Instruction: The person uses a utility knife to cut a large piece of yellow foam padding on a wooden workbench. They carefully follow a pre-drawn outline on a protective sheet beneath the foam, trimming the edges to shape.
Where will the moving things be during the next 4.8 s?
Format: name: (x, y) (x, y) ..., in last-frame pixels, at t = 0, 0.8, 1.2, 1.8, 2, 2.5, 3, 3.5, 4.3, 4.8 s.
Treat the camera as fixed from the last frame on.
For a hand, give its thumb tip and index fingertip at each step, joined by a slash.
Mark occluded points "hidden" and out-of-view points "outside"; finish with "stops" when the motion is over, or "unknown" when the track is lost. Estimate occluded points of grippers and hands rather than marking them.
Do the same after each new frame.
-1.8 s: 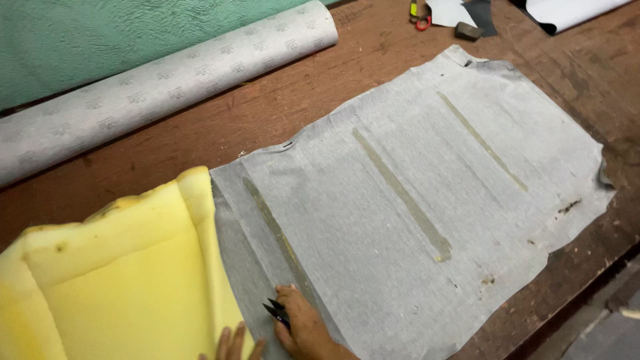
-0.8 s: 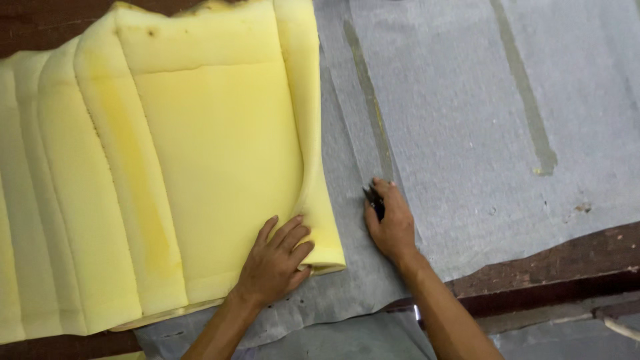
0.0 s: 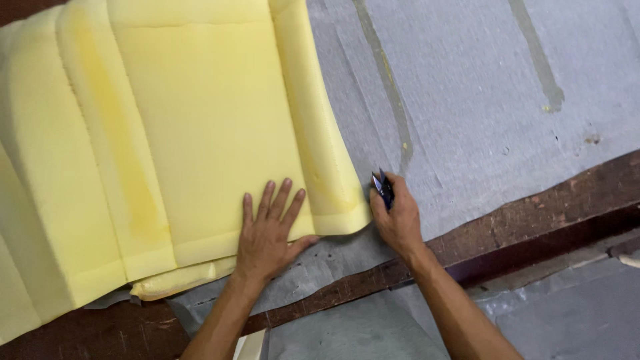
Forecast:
yellow foam padding: (172, 140) (188, 130) (193, 127) (199, 126) (203, 127) (199, 128) (202, 129) stops
dark blue thread snips: (384, 189) (413, 209) (394, 230) (397, 230) (396, 231) (389, 227) (384, 219) stops
left hand: (316, 239)/(301, 190) (377, 235)/(387, 205) (362, 214)/(373, 199) (365, 219)/(375, 207) stops
right hand: (373, 190)/(382, 172) (409, 227)/(424, 196) (396, 247)/(403, 222) (395, 246)/(402, 220) (395, 247)/(402, 223) (381, 244)/(398, 219) (378, 234)/(395, 201) (385, 227)/(395, 201) (384, 219)/(390, 206) (388, 225)/(396, 210)

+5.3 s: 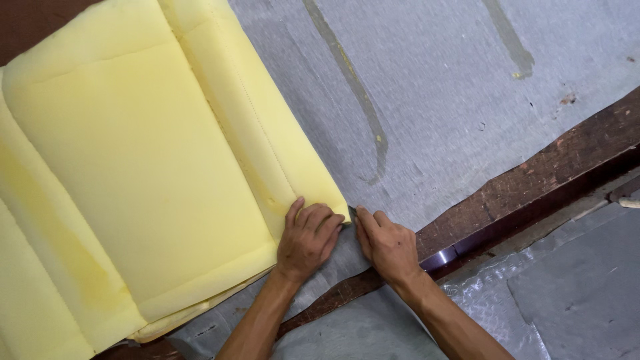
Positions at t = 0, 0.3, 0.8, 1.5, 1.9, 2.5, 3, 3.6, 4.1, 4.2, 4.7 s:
yellow foam padding: (146, 180) (147, 179) (146, 176) (144, 176) (145, 174) (145, 173) (145, 173) (145, 170) stops
dark blue thread snips: (354, 214) (355, 213) (355, 211) (353, 210) (355, 207) (351, 205) (351, 203) (353, 201) (354, 200) (352, 197) (359, 198)
left hand: (338, 228)/(339, 217) (338, 228)/(339, 217) (339, 229)/(340, 217) (337, 226)/(336, 216) (330, 220)/(328, 213) (329, 222)/(328, 214) (332, 225)/(331, 218) (331, 226)/(330, 219) (327, 223)/(324, 216) stops
right hand: (356, 221)/(359, 207) (355, 222)/(359, 206) (354, 219)/(359, 204) (352, 217)/(356, 202) (355, 216)/(360, 204) (352, 215)/(356, 203) (349, 212)/(355, 200) (350, 209)/(356, 194) (351, 208)/(359, 193) (349, 205)/(356, 194) (355, 206)/(363, 190)

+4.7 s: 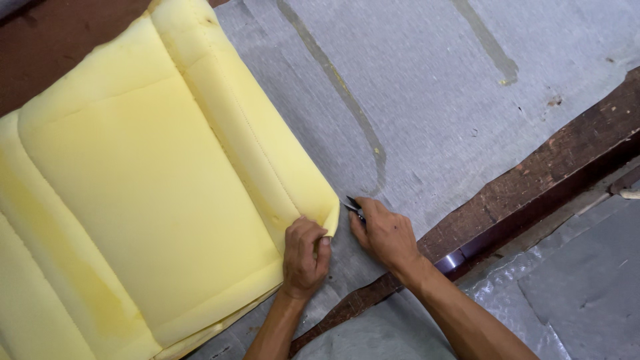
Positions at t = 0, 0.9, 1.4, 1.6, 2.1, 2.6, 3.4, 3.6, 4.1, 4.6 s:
dark blue thread snips: (355, 208) (348, 197) (364, 204) (353, 207) (346, 204) (344, 202) (337, 198) stops
left hand: (325, 237)/(323, 230) (324, 239)/(323, 232) (348, 217)/(332, 211) (333, 208)/(325, 200) (329, 209)/(321, 205) (328, 210)/(321, 207) (327, 212)/(320, 208) (325, 211)/(318, 209) (323, 211)/(314, 211) (320, 213)/(312, 212)
right hand: (352, 215)/(358, 200) (349, 206)/(353, 197) (359, 213)/(365, 191) (350, 216)/(354, 192) (344, 213)/(349, 193) (341, 211)/(345, 192) (338, 207)/(341, 189) stops

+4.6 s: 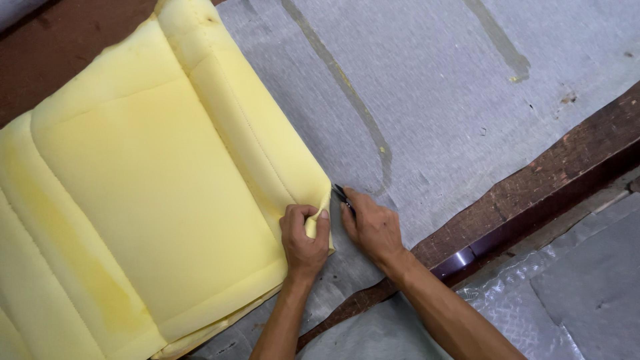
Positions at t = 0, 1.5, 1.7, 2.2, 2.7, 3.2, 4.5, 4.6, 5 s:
dark blue thread snips: (344, 198) (343, 193) (337, 189) (350, 184) (334, 182) (340, 182) (329, 172) stops
left hand: (324, 213)/(316, 212) (315, 214)/(306, 214) (317, 215)/(308, 215) (316, 216)/(307, 216) (318, 217)/(310, 217) (317, 218)/(309, 218) (314, 219)/(306, 221) stops
right hand: (343, 205)/(348, 187) (341, 200)/(346, 182) (337, 197)/(341, 179) (346, 192)/(351, 177) (335, 191)/(339, 174) (339, 189)/(342, 175) (332, 183)/(335, 169) stops

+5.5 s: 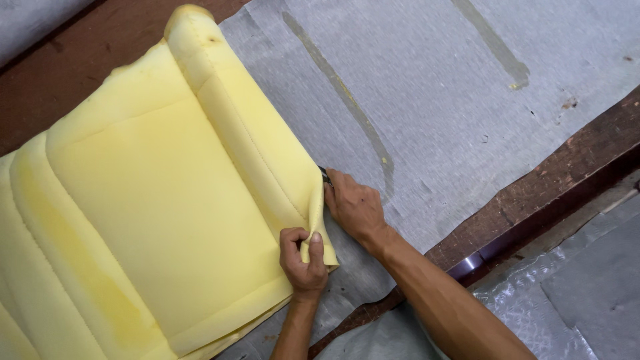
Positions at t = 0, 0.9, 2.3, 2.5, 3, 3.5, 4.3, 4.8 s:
dark blue thread snips: (325, 176) (324, 176) (317, 168) (318, 166) (317, 169) (325, 176) (318, 170) (314, 163)
left hand: (315, 234)/(308, 236) (323, 245)/(315, 244) (317, 247)/(311, 247) (318, 246)/(311, 246) (335, 243)/(323, 231) (340, 200)/(304, 178) (302, 206)/(297, 183) (304, 207)/(298, 185)
right hand: (325, 187)/(329, 172) (321, 186)/(328, 169) (314, 176)/(320, 160) (315, 177)/(320, 161) (320, 178)/(323, 164) (322, 183)/(326, 165) (318, 178)/(321, 162) (314, 173)/(318, 158)

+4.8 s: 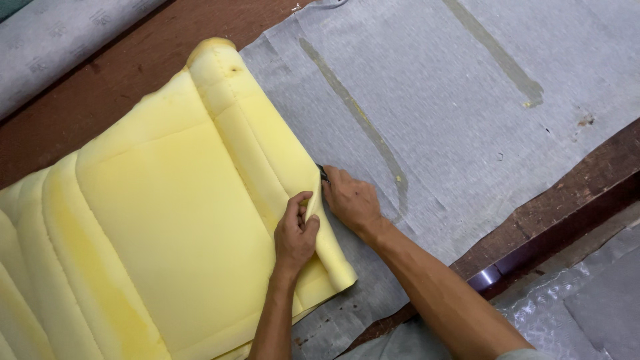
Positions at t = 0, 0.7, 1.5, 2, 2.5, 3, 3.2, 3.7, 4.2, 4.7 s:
dark blue thread snips: (323, 174) (327, 176) (319, 170) (324, 168) (318, 166) (315, 162) (315, 162) (316, 163) (312, 154) (313, 155)
left hand: (314, 217)/(309, 196) (305, 218)/(300, 199) (305, 222)/(302, 204) (299, 224)/(295, 206) (302, 226)/(298, 207) (304, 226)/(300, 207) (301, 227)/(297, 207) (298, 229)/(294, 210) (303, 231)/(302, 214) (304, 231)/(301, 214)
right hand: (324, 184)/(328, 170) (326, 184)/(330, 169) (319, 178)/(325, 168) (323, 175)/(327, 165) (317, 176)/(322, 161) (313, 169)/(320, 160) (315, 167)/(321, 160) (314, 171)/(320, 155) (309, 161)/(317, 151) (313, 164)/(319, 153)

